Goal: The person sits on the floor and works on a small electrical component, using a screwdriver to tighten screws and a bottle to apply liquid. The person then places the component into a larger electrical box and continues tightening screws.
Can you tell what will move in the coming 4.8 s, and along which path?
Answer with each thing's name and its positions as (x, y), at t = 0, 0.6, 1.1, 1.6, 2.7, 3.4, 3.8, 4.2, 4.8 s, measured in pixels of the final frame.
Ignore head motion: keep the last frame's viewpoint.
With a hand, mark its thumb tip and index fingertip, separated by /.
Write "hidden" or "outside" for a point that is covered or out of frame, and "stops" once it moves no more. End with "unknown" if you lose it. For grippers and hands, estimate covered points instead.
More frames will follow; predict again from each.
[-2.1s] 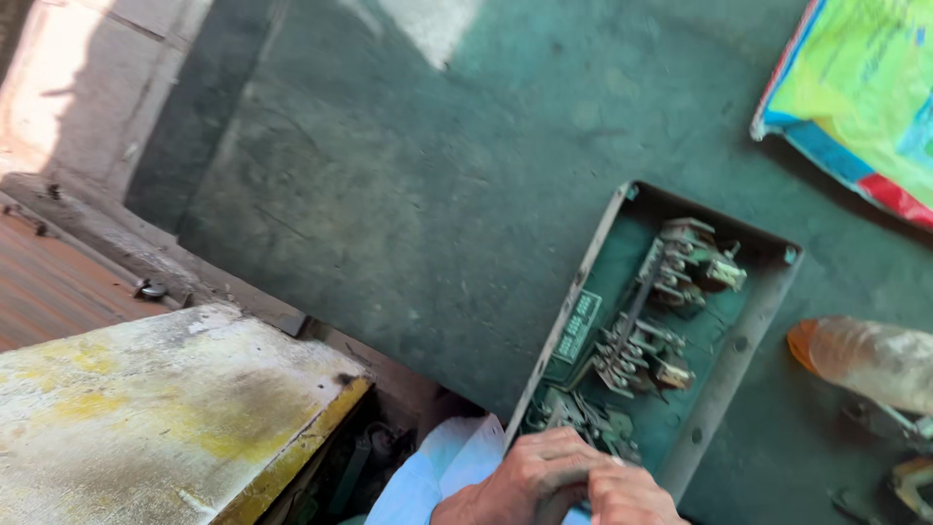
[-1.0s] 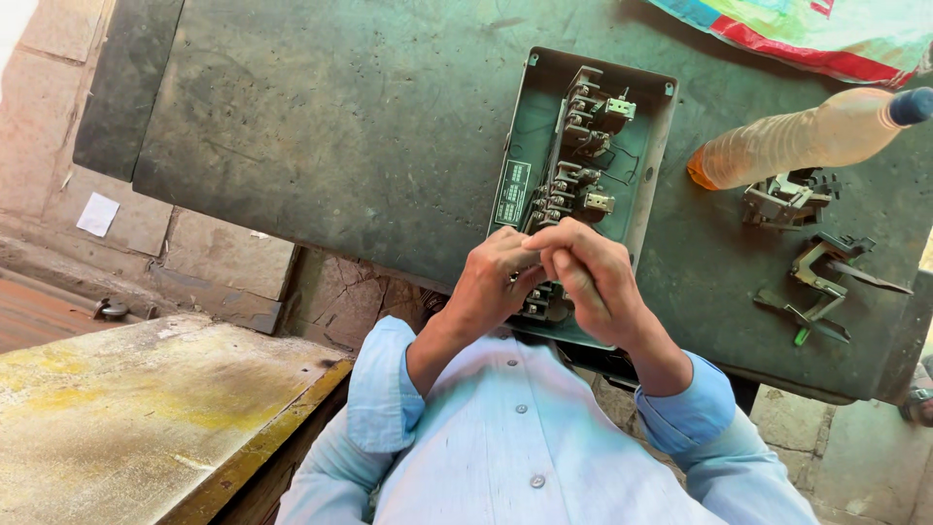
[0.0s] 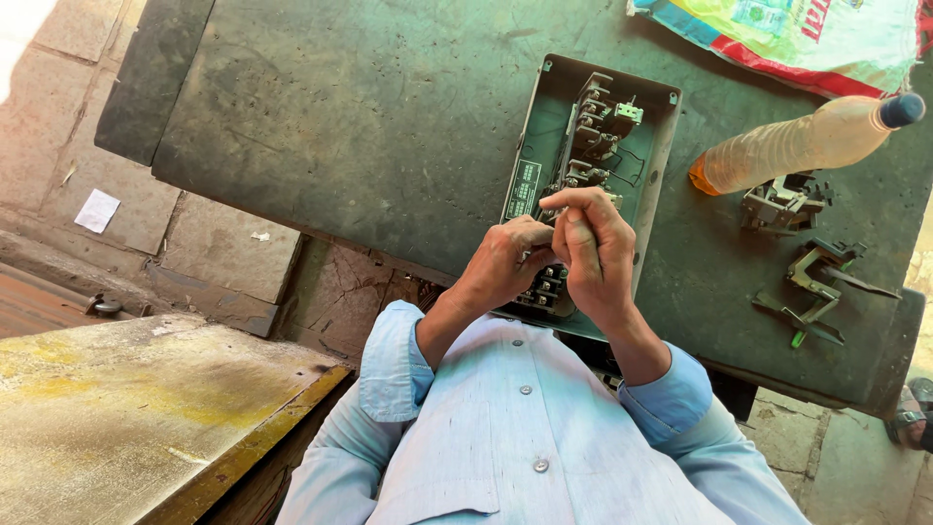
right hand: (573, 214)/(550, 205) (578, 220)/(552, 219) (582, 227)/(560, 218) (559, 241)/(562, 229) (566, 247)/(557, 257) (566, 229)/(547, 226) (570, 226)/(543, 225) (567, 230)/(545, 230) (544, 247)/(557, 217)

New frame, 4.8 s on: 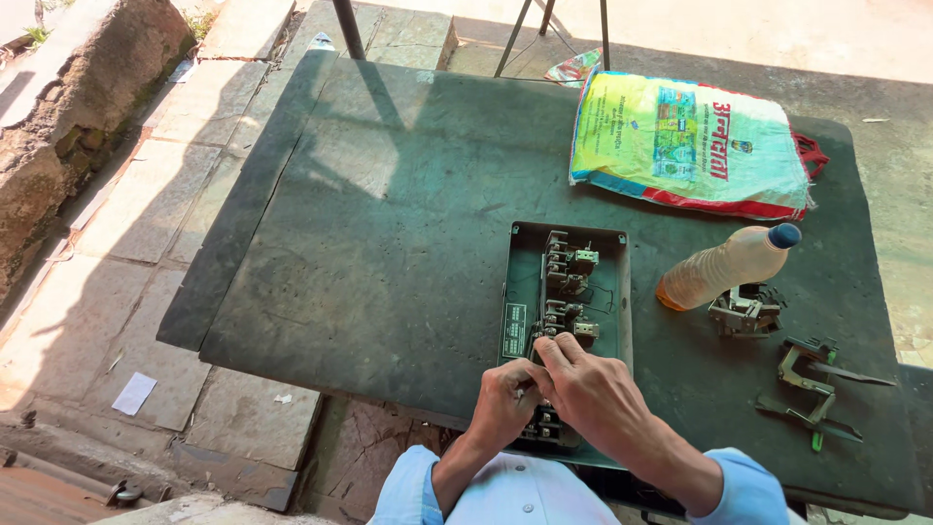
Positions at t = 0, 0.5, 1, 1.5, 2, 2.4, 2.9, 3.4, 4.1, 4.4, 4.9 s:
green-handled screwdriver: (533, 376) (530, 370) (532, 374) (531, 371) (545, 376) (574, 395) (557, 394) (577, 388) (602, 382) stops
left hand: (537, 386)/(545, 383) (541, 370)/(540, 361) (545, 378)/(543, 368) (547, 378)/(539, 370) (544, 381)/(543, 364) (529, 402)/(529, 361) (521, 436)/(533, 363) (525, 423)/(527, 365) (512, 424)/(523, 363) stops
right hand: (536, 375)/(542, 347) (529, 358)/(534, 362) (542, 345)/(530, 363) (532, 353)/(532, 381) (567, 345)/(555, 376) (637, 384)/(600, 415) (588, 384)/(562, 411) (532, 396)/(529, 423) (672, 333)/(642, 363) (661, 343)/(629, 371) (666, 350)/(632, 378)

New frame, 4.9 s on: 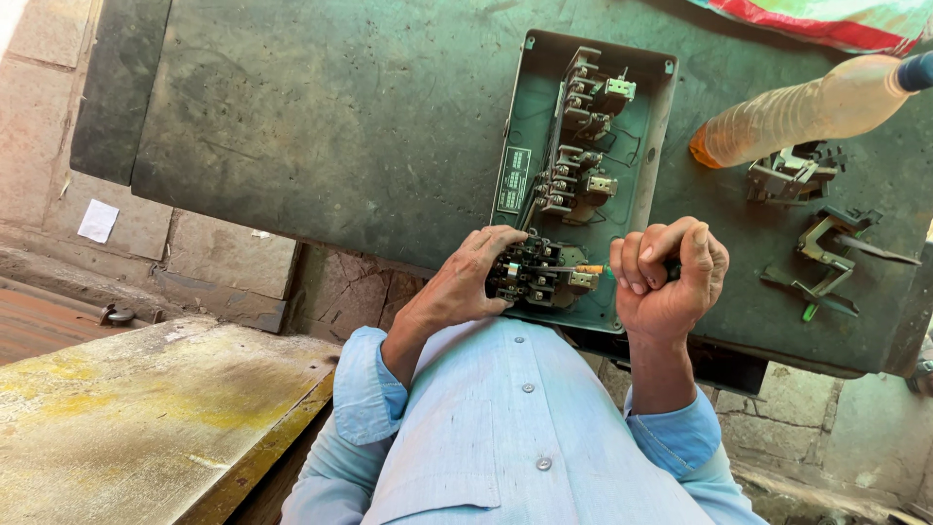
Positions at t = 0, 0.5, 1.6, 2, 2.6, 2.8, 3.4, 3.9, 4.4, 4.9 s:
green-handled screwdriver: (611, 270) (615, 277) (613, 286) (589, 303) (587, 309) (590, 307) (582, 307) (574, 308) (528, 311) (526, 304)
right hand: (711, 230)/(656, 262) (720, 244)/(668, 272) (743, 252)/(673, 288) (693, 277)/(633, 305) (692, 285)/(631, 305) (700, 289)/(639, 309) (685, 293)/(624, 310) (665, 298)/(611, 305) (581, 340)/(544, 327) (580, 322)/(551, 305)

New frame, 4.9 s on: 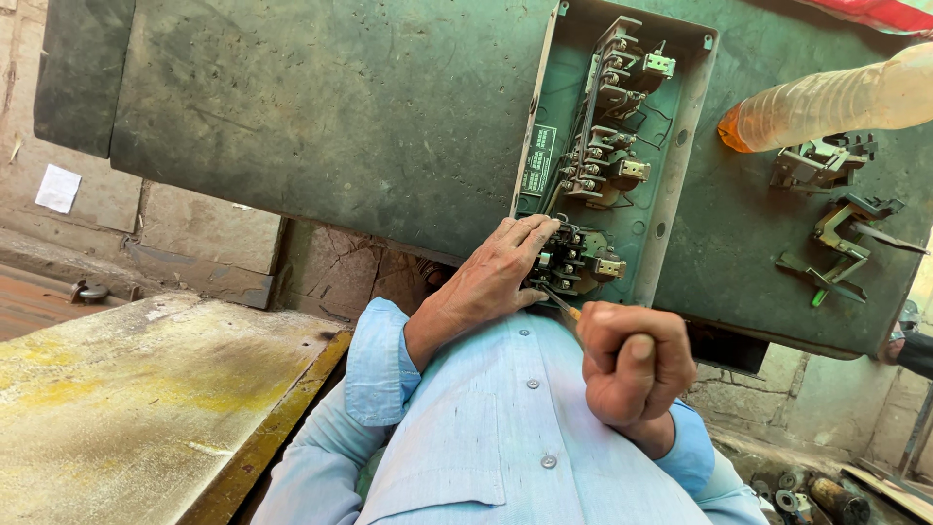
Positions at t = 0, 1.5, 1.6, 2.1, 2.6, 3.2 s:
green-handled screwdriver: (582, 318) (572, 309) (563, 313) (583, 323) (604, 326) (580, 286)
left hand: (538, 301)/(554, 220) (539, 300)/(556, 221) (538, 300)/(555, 222) (538, 303)/(559, 225) (534, 301)/(560, 222) (539, 302)/(562, 270)
right hand: (645, 342)/(611, 320) (634, 297)/(601, 281) (604, 314)/(557, 311) (568, 316)/(579, 290) (591, 327)/(602, 309) (577, 293)/(576, 263)

